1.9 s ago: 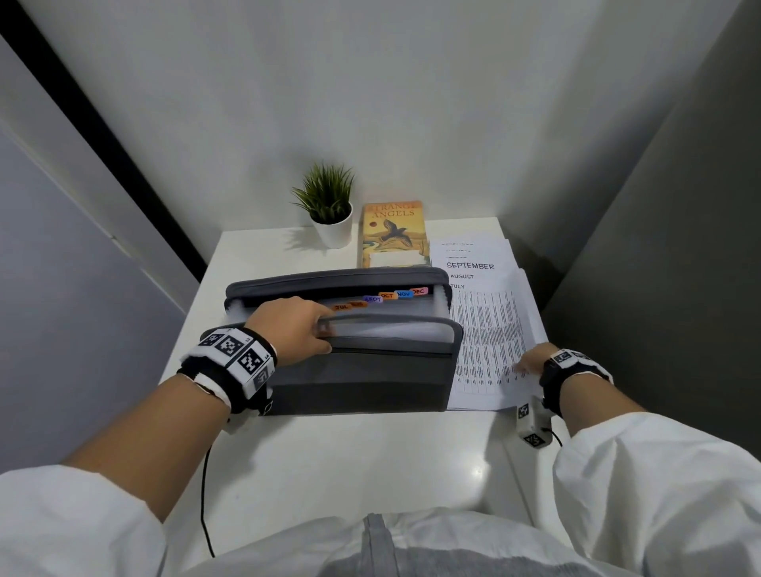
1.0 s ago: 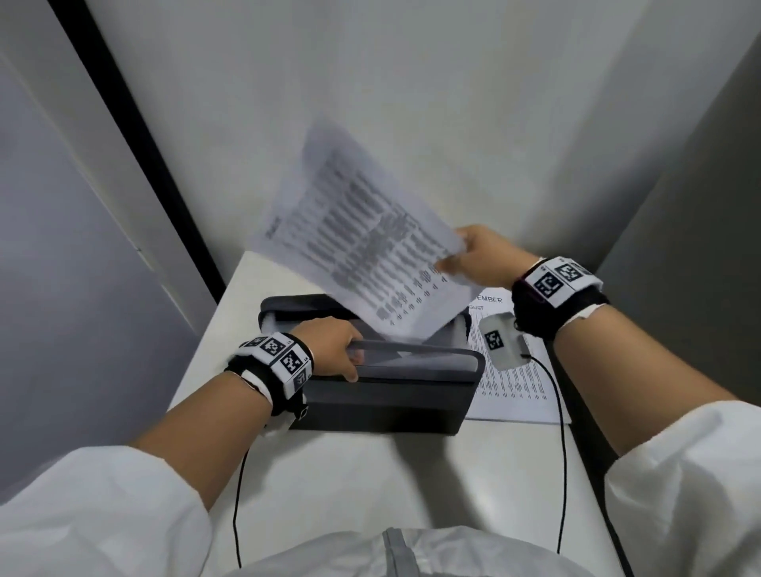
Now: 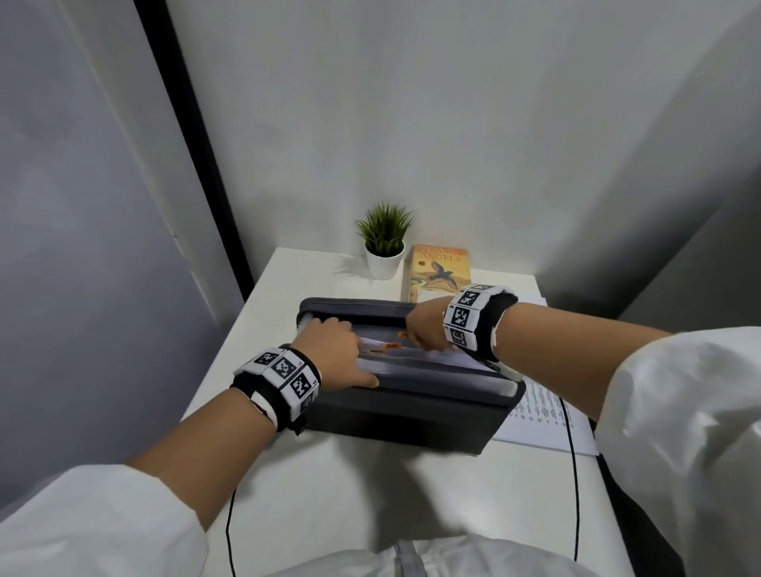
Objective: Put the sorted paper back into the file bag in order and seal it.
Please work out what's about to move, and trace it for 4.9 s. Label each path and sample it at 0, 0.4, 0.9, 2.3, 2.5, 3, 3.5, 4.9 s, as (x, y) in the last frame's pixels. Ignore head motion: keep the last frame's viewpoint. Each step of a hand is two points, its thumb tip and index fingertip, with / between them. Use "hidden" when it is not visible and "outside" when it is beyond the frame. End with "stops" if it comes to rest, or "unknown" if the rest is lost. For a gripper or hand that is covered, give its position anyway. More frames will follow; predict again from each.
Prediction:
August printed paper: (545, 381) (545, 381) (545, 381) (545, 381) (541, 375) (535, 368) (538, 174) (404, 351)
left hand: (380, 381)/(361, 354) (377, 379)/(352, 357) (379, 372)/(371, 336) (397, 361)/(396, 346) (397, 360)/(395, 345) (396, 367)/(393, 349) (395, 381)/(391, 364) (382, 388)/(350, 370)
right hand: (431, 337)/(434, 345) (448, 330)/(442, 338) (459, 340)/(445, 342) (582, 426)/(587, 436) (564, 411)/(572, 425) (559, 401)/(562, 394) (570, 229)/(566, 225) (412, 327)/(415, 329)

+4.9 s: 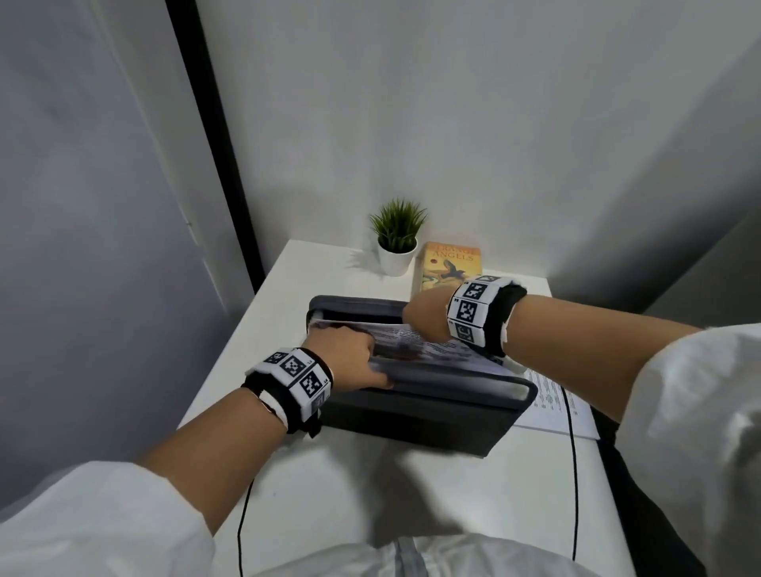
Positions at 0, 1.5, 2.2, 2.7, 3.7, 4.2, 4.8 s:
gray expanding file bag: (413, 381) (417, 376) (421, 341) (419, 339) (421, 347) stops
September printed paper: (552, 399) (552, 399) (552, 399) (562, 349) (541, 185) (469, 284) (444, 311)
left hand: (394, 384)/(361, 364) (409, 385)/(399, 351) (406, 342)/(401, 332) (407, 336)/(404, 326) (409, 345)/(411, 333) (407, 343)/(392, 317) (405, 346)/(381, 333)
right hand: (425, 325)/(427, 327) (477, 345)/(475, 356) (573, 420)/(590, 421) (565, 393)/(573, 405) (545, 232)/(552, 238) (499, 268)/(491, 277) (442, 310)/(443, 309)

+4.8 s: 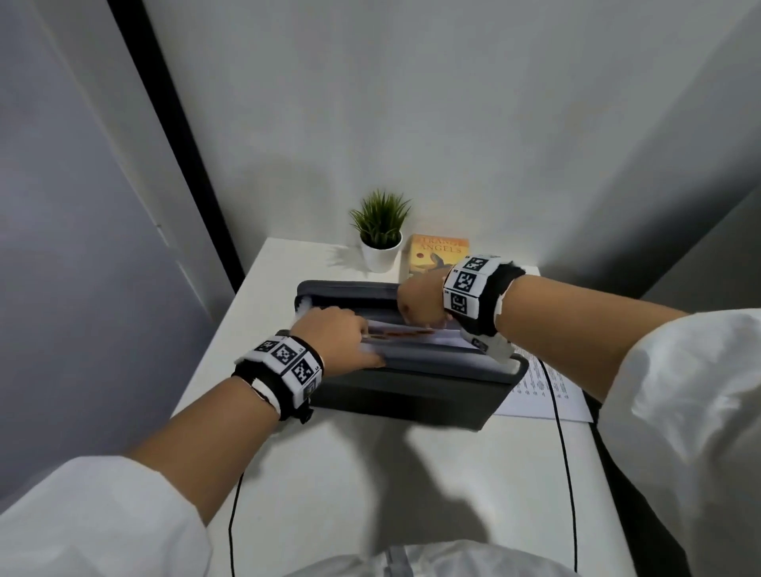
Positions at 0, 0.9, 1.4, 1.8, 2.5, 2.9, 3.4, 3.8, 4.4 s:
October printed paper: (541, 387) (541, 387) (541, 387) (541, 387) (559, 343) (561, 326) (524, 172) (442, 275) (413, 274)
left hand: (387, 360)/(361, 344) (380, 372)/(377, 309) (405, 363)/(392, 327) (403, 344)/(397, 319) (405, 342)/(393, 328) (405, 349)/(395, 337) (401, 360)/(392, 345) (402, 366)/(393, 340) (421, 367)/(392, 342)
right hand: (427, 317)/(428, 315) (483, 321)/(467, 327) (490, 313)/(473, 317) (571, 388)/(574, 393) (554, 390)/(558, 392) (563, 362)/(565, 362) (544, 220)/(535, 216) (491, 258)/(477, 261) (481, 242)/(461, 246)

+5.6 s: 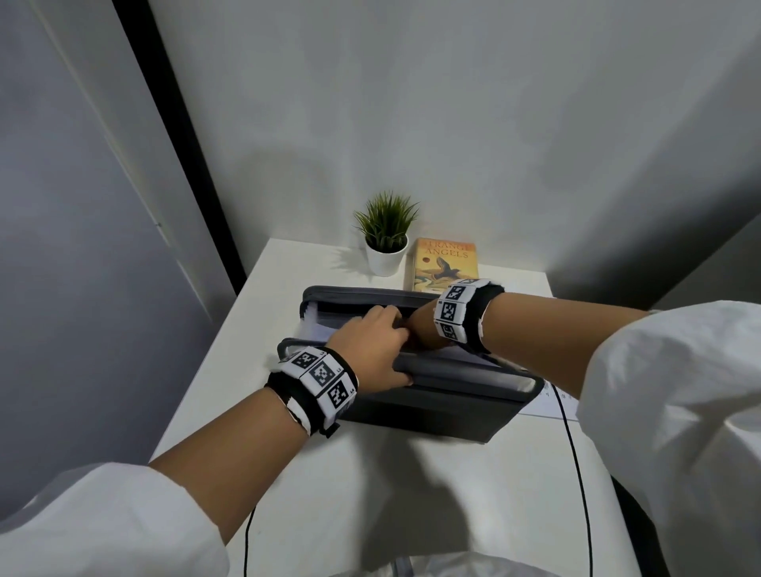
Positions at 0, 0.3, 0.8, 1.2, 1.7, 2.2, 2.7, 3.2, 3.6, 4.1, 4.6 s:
November printed paper: (551, 403) (551, 403) (551, 403) (551, 403) (576, 348) (583, 354) (646, 326) (587, 344) (567, 349) stops
left hand: (410, 378)/(398, 344) (414, 372)/(404, 341) (410, 373)/(407, 335) (400, 357)/(402, 342) (403, 351)/(404, 335) (405, 352)/(403, 338) (404, 364)/(406, 336) (402, 358)/(404, 341) stops
right hand: (416, 341)/(422, 339) (492, 332)/(491, 340) (493, 332)/(483, 342) (570, 367)/(569, 374) (566, 388)/(576, 401) (553, 389)/(564, 392) (611, 344)/(608, 351) (573, 373)/(571, 380) (562, 384)/(569, 387) (554, 378)/(571, 373) (534, 378)/(545, 379)

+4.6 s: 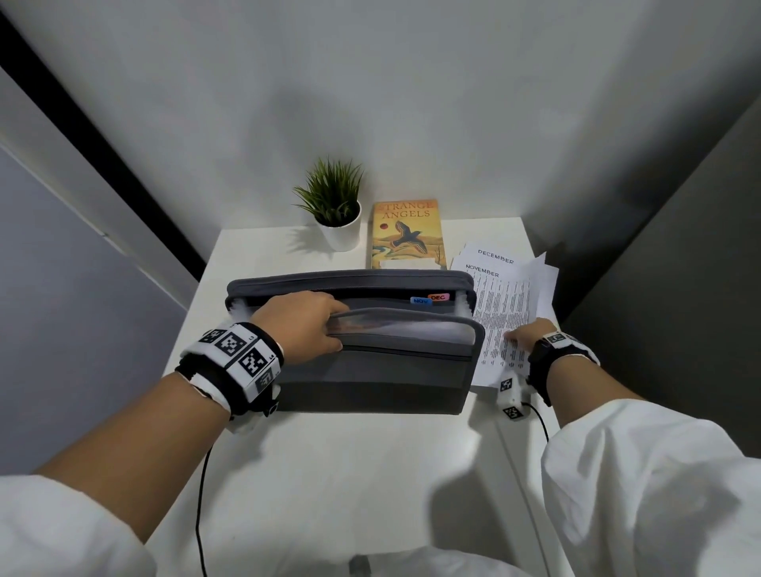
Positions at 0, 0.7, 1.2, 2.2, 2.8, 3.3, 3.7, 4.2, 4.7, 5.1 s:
gray expanding file bag: (357, 345) (354, 352) (353, 360) (349, 367) (348, 370) (348, 363) (350, 360) (346, 363) (342, 361) (348, 358)
November printed paper: (504, 319) (477, 116) (243, 232) (60, 298) (92, 341) (69, 356) (118, 373) (135, 369) (159, 374) hidden
left hand: (344, 341)/(344, 326) (343, 353)/(348, 328) (339, 367)/(340, 352) (309, 388)/(317, 347) (311, 376)/(323, 333) (301, 359)/(292, 327) (298, 361)/(293, 325) (292, 369)/(289, 334) (289, 373)/(290, 338) (288, 363)/(292, 329)
right hand: (508, 337)/(522, 335) (514, 143)/(521, 156) (397, 207)/(410, 214) (360, 216)/(369, 224) (394, 229)/(397, 232) (376, 213)/(379, 226) (367, 292)/(376, 289) (354, 303)/(357, 296) (363, 332)/(366, 328) (411, 308)/(416, 320)

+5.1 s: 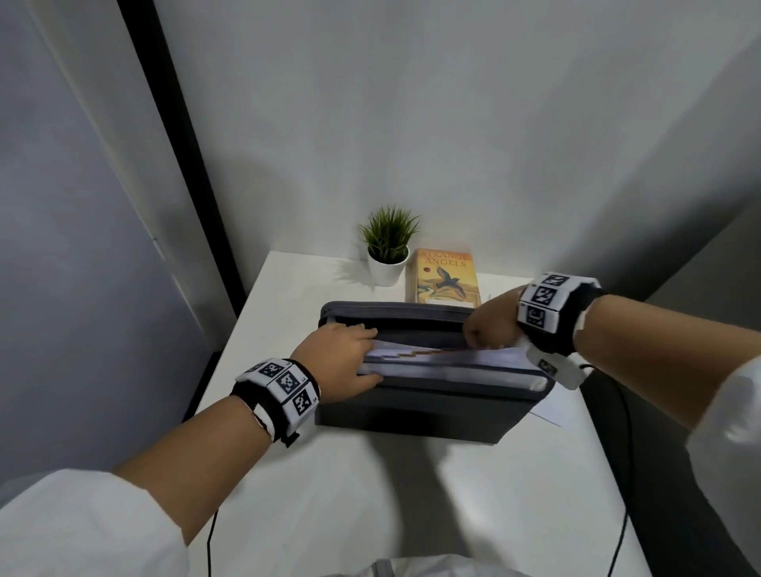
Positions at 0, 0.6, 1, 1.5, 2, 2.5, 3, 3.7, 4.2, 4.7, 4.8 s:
gray expanding file bag: (430, 375) (429, 375) (430, 370) (432, 363) (431, 364) (433, 372) (433, 384) (431, 378) (429, 379) (412, 389) (408, 392)
December printed paper: (551, 407) (551, 407) (551, 407) (541, 347) (551, 357) (622, 199) (477, 293) (427, 341) (405, 351) hidden hidden
left hand: (382, 373)/(377, 345) (401, 374)/(399, 354) (423, 363)/(422, 352) (424, 353)/(424, 341) (425, 366)/(424, 347) (427, 380)/(426, 362) (428, 386)/(426, 367) (394, 379)/(376, 342) (389, 387)/(378, 348) (377, 350)/(376, 325) (345, 323)/(352, 318)
right hand: (487, 338)/(491, 349) (498, 338)/(487, 349) (561, 323)/(556, 327) (535, 385)/(573, 392) (555, 378)/(557, 380) (567, 251)/(577, 243) (509, 292)/(499, 290) (461, 322)/(455, 323) (435, 341)/(426, 335) (406, 355)/(407, 340) (412, 344)/(409, 342)

